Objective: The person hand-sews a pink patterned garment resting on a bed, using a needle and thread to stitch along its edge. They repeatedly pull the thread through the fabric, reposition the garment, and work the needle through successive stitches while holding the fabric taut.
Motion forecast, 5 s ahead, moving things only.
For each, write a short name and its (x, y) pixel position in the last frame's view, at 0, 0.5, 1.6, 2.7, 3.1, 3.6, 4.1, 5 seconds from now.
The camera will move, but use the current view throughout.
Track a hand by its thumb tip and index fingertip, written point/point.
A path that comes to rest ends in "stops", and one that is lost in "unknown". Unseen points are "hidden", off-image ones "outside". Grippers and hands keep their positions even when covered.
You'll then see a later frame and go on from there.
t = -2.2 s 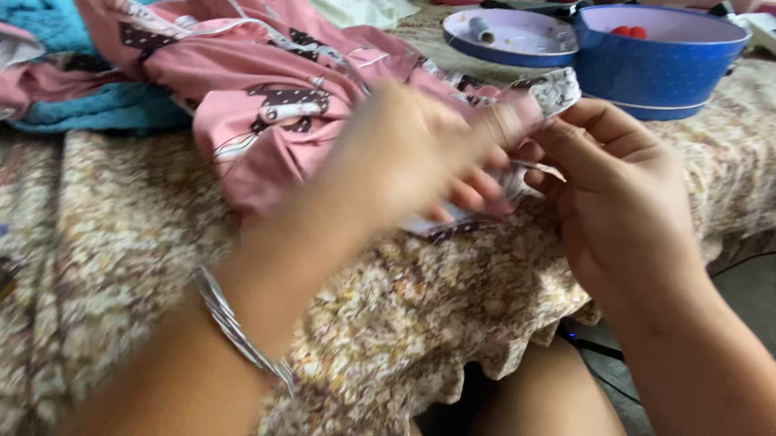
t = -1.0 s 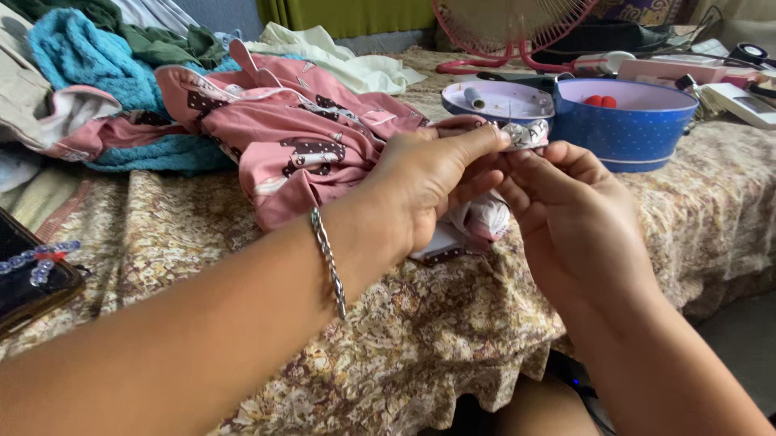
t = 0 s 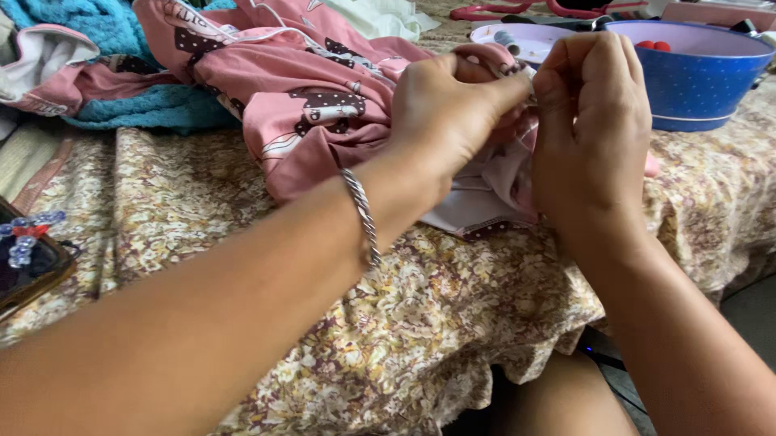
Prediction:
left hand: (530, 76)/(515, 73) (512, 88)/(502, 86) (525, 98)/(506, 112) (513, 103)/(499, 114) (506, 107)/(495, 119) (508, 98)/(498, 117) (516, 100)/(512, 111) (524, 110)/(518, 116)
right hand: (544, 67)/(561, 77) (541, 73)/(540, 79) (580, 121)/(582, 123) (553, 92)/(561, 103) (563, 123)/(554, 136) (588, 77)/(557, 90) (552, 88)/(562, 83) (538, 106)/(545, 93)

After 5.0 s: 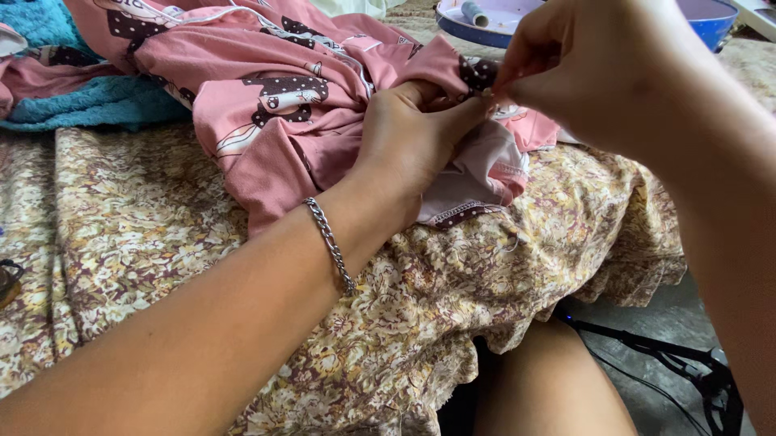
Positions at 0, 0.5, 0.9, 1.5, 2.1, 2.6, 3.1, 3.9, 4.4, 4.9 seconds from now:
sewing needle with thread: hidden hidden hidden (534, 24) hidden hidden (466, 66) (430, 78) hidden hidden
left hand: (492, 94)/(486, 101) (479, 79)/(478, 87) (478, 79)/(466, 83) (477, 69)/(474, 71) (470, 55)/(462, 77) (460, 48)/(457, 66) (444, 22)/(433, 43) (403, 27)/(396, 45) (441, 48)/(430, 62) (466, 57)/(452, 67)
right hand: (506, 89)/(513, 75) (519, 49)/(536, 29) (499, 62)/(523, 32) (494, 33)/(506, 22) (570, 9)/(560, 34) (496, 54)/(492, 45) (470, 85)/(473, 53) (473, 79)/(488, 67) (479, 87)/(482, 74) (488, 63)/(497, 56)

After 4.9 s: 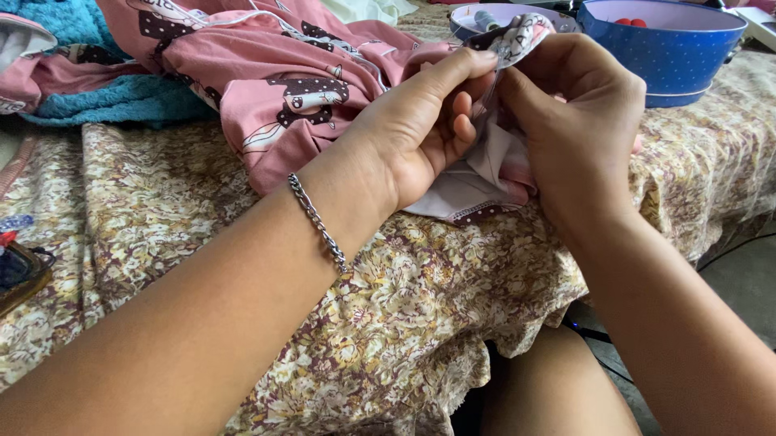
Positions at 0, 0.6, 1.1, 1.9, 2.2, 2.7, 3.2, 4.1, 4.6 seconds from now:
sewing needle with thread: hidden hidden hidden hidden hidden hidden (541, 79) (552, 98) hidden
left hand: (484, 59)/(470, 69) (475, 64)/(470, 75) (481, 77)/(477, 89) (529, 76)/(520, 91) (525, 71)/(525, 83) (511, 47)/(503, 66) (518, 47)/(510, 79) (509, 40)/(504, 54) (507, 25)/(495, 38)
right hand: (506, 65)/(515, 58) (566, 124)/(572, 121) (715, 61)/(721, 72) (608, 109)/(588, 120) (654, 102)/(637, 112) (568, 93)/(561, 89) (569, 67)/(540, 93) (563, 121)/(562, 135) (548, 110)/(546, 101)

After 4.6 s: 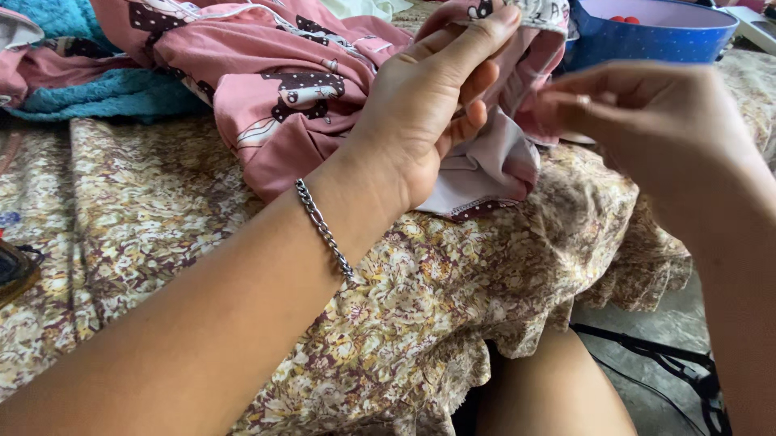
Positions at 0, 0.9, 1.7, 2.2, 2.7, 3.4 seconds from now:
pink patterned garment: (318, 82) (340, 74) (395, 98) (363, 56) (359, 81) (381, 76)
left hand: (513, 17)/(500, 31) (561, 99)/(520, 126) (507, 8)/(482, 38) (520, 13)/(528, 48) (502, 74)/(483, 99) (629, 28)/outside
right hand: (553, 104)/(550, 96) (552, 54)/(545, 68) (540, 84)/(540, 62) (560, 68)/(548, 81) (638, 28)/(605, 51) outside

